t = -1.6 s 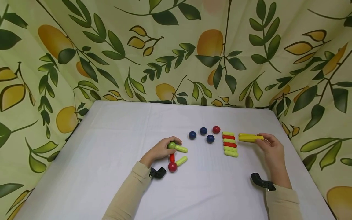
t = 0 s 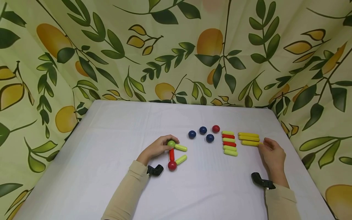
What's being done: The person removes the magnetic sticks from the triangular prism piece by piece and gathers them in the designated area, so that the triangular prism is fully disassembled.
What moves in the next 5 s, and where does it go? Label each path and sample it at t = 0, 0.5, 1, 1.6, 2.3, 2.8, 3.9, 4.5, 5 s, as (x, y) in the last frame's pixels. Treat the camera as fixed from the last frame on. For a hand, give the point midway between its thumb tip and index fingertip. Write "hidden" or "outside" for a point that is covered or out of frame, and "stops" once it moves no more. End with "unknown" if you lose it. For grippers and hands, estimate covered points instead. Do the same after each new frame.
short lime green magnetic stick: (180, 147) (180, 147) (180, 147) (180, 147) (181, 147) (181, 146) (192, 143) (226, 155) (231, 156)
right hand: (267, 141) (257, 134) (225, 136) (193, 138) (183, 146) (183, 148) (195, 144) (229, 155) (237, 158)

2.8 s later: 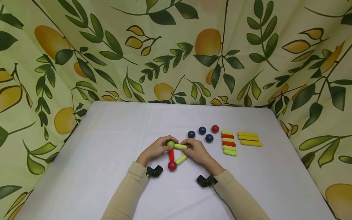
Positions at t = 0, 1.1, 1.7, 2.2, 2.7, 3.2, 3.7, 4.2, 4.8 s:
short lime green magnetic stick: (180, 147) (191, 143) (225, 155) (230, 156) stops
right hand: (183, 149) (194, 144) (229, 155) (236, 158) (239, 156) (232, 153) (203, 150) (183, 154) (183, 160)

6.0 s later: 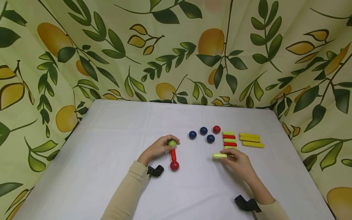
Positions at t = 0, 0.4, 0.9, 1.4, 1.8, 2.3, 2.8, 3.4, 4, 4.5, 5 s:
short lime green magnetic stick: (220, 156) (232, 163) stops
red magnetic ball: (174, 166) (174, 166) (175, 165) (185, 162) (192, 151) (192, 150) (192, 149) (196, 147) (198, 143) stops
short red magnetic stick: (173, 155) (173, 155) (174, 155) (179, 154) (181, 149) stops
right hand: (223, 157) (236, 165) (242, 163) (237, 157) (206, 155) (191, 151) (191, 151) (194, 149) (199, 144) stops

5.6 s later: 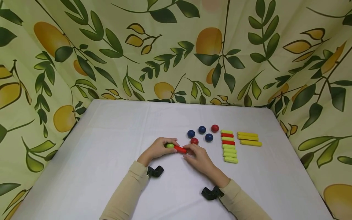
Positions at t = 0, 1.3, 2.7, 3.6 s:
short red magnetic stick: (180, 150) (199, 147) (231, 164) (231, 165)
left hand: (180, 149) (178, 147) (178, 147) (179, 142)
right hand: (185, 153) (205, 149) (240, 164) (199, 163)

